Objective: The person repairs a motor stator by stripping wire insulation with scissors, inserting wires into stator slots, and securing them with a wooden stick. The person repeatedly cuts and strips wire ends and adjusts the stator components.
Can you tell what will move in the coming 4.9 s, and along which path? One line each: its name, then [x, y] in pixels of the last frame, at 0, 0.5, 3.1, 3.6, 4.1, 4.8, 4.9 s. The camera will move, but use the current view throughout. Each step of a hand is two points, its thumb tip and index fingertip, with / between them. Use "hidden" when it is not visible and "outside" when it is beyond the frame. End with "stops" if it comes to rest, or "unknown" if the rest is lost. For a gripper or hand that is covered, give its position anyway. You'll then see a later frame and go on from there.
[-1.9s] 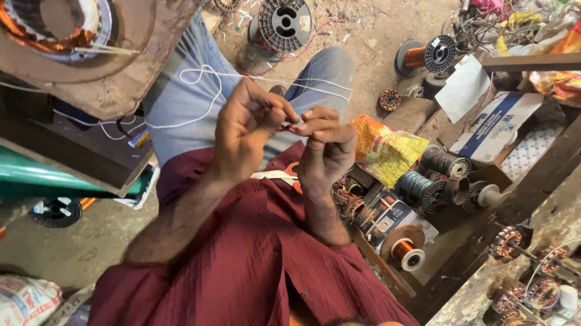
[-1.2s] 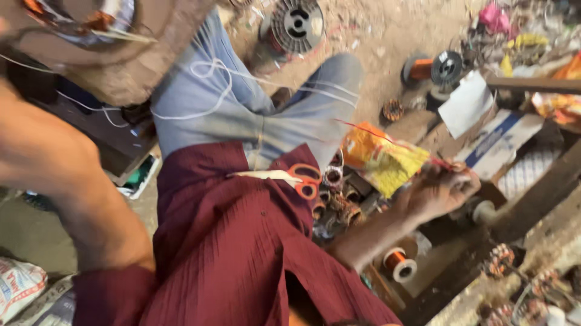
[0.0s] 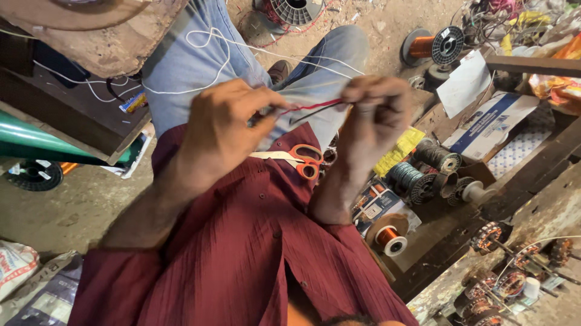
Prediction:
bunch of red and black lead wires: [318, 106] [350, 101] outside stops
left hand: [277, 111]/[278, 100] [264, 126]/[277, 106] outside outside outside outside outside
right hand: [368, 90]/[369, 92] [424, 104]/[428, 102] unknown

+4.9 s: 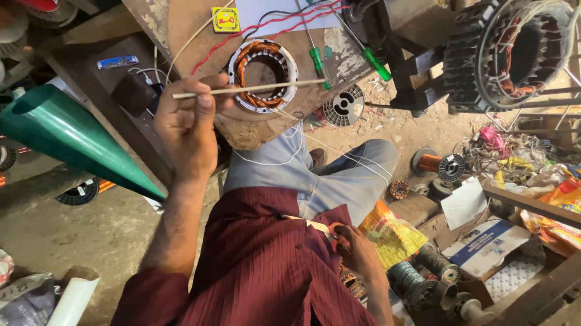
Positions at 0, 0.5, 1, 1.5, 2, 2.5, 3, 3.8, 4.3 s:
orange-handled scissors: [325, 229] [320, 201] [316, 179] [305, 179] [336, 172] [328, 170] [335, 185] [343, 205] [333, 202]
cream insulation sleeve: [251, 88] [338, 144] [334, 151] [304, 154] [323, 146] [326, 143] [330, 160] [354, 187] [349, 185]
left hand: [208, 96]/[205, 86] [299, 141]/[298, 131] [306, 159]/[302, 135] [295, 162]/[303, 158] [293, 152]/[304, 141] [295, 162]/[303, 151] [302, 168]/[311, 159] [330, 183]/[344, 181] [330, 181]/[345, 180]
right hand: [338, 246]/[335, 228] [299, 235]/[309, 206] [290, 224]/[298, 202] [283, 225]/[291, 206] [308, 200]/[321, 187] [303, 195]/[323, 190] [312, 216]/[325, 195] [325, 223]/[329, 212] [321, 229]/[329, 215]

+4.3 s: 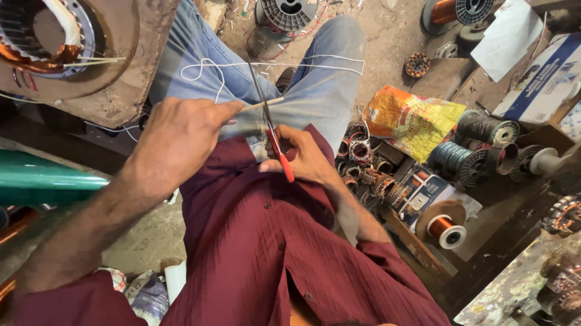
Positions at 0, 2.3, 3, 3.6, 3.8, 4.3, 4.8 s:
orange-handled scissors: [272, 131] [270, 177] [270, 177] [270, 177] [270, 177] [270, 177] [265, 179]
cream insulation sleeve: [247, 108] outside outside [158, 93] [167, 97] [202, 125] hidden
long cream insulation sleeve: hidden hidden outside outside outside [257, 46] outside
left hand: [216, 117]/[238, 104] outside outside [162, 105]/[170, 90] [174, 114]/[178, 96] [200, 132]/[202, 115] [141, 103]/[144, 83]

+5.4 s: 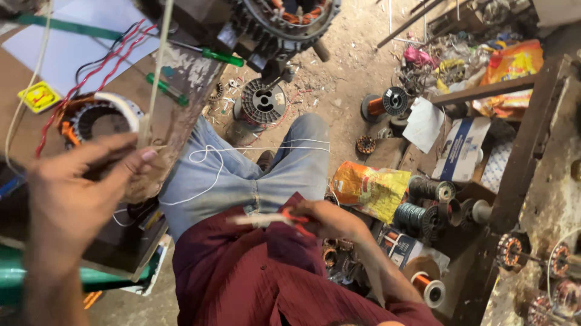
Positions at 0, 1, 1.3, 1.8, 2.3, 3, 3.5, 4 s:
bunch of red and black lead wires: [95, 74] [95, 74] [95, 74] [95, 74] [95, 74] [95, 74] [145, 49] hidden
orange-handled scissors: [277, 218] [175, 178] [154, 165] [276, 213] [285, 205] stops
cream insulation sleeve: hidden hidden hidden hidden [286, 177] [300, 186] [256, 228] [254, 221]
long cream insulation sleeve: [159, 63] [154, 100] [78, 113] [107, 68] [140, 15] stops
left hand: [144, 154]/[136, 134] [105, 179]/[99, 150] [78, 178]/[66, 153] [224, 208]/[224, 198] [275, 182]/[279, 175] [244, 174]/[250, 161] [145, 56]/[125, 41] [110, 59]/[102, 51]
right hand: [301, 228]/[290, 215] [206, 206]/[216, 182] [192, 188]/[205, 168] [305, 212]/[292, 205] [287, 199]/[283, 183] [298, 182]/[303, 162] [258, 242]/[246, 220] [259, 232]/[249, 214]

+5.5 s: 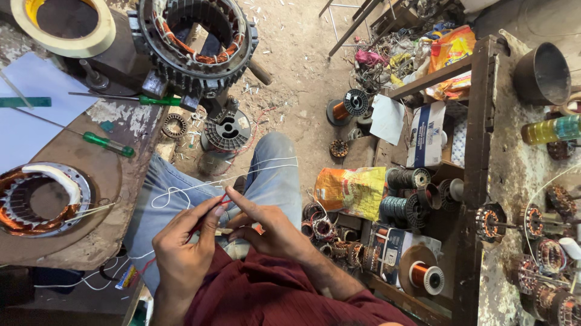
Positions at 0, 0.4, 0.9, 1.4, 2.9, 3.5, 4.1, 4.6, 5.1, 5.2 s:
bunch of red and black lead wires: [221, 202] [197, 225] [201, 225] hidden [201, 213] [211, 210] [207, 210] [223, 214] [203, 217] [203, 218]
cream insulation sleeve: [227, 232] [227, 233] hidden hidden [240, 175] [239, 176] [234, 194] [248, 192] [243, 200] [241, 201]
left hand: [219, 209]/[216, 195] [217, 212]/[214, 198] [210, 206]/[211, 200] [206, 209]/[211, 198] [218, 203]/[212, 199] [216, 205]/[213, 203] [214, 211]/[205, 201] [220, 221]/[223, 211] [215, 212]/[213, 203] [214, 213]/[210, 203]
right hand: [237, 239]/[230, 188] [232, 237]/[222, 200] [229, 236]/[218, 199] [231, 241]/[216, 198] [236, 177]/[256, 146] [235, 184]/[250, 150] [230, 202]/[228, 189] [243, 196]/[244, 183] [234, 205]/[235, 196] [233, 206]/[233, 196]

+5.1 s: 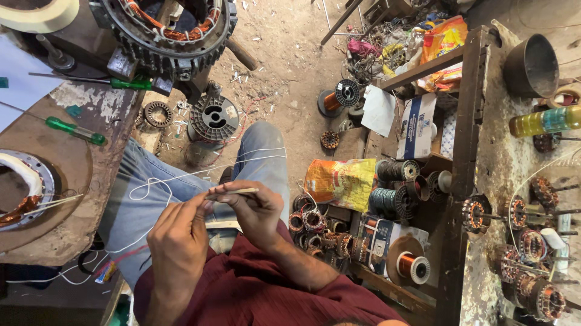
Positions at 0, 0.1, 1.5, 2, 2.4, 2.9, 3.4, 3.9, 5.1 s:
bunch of red and black lead wires: [195, 208] [195, 209] [190, 216] [213, 198] [208, 198] [208, 196] [211, 197] [227, 197] [239, 196]
left hand: [207, 203]/[205, 194] [206, 204]/[202, 194] [208, 202]/[191, 197] [212, 200]/[211, 191] [210, 203]/[208, 192] [208, 200]/[204, 189] [204, 202]/[191, 192] [225, 200]/[226, 190] [233, 189]/[229, 184]
right hand: [228, 196]/[228, 186] [226, 197]/[226, 187] [223, 193]/[222, 185] [231, 184]/[230, 175] [231, 185]/[230, 177] [226, 190]/[224, 184] [223, 195]/[221, 192] [254, 168]/[245, 164] [246, 177]/[245, 163]

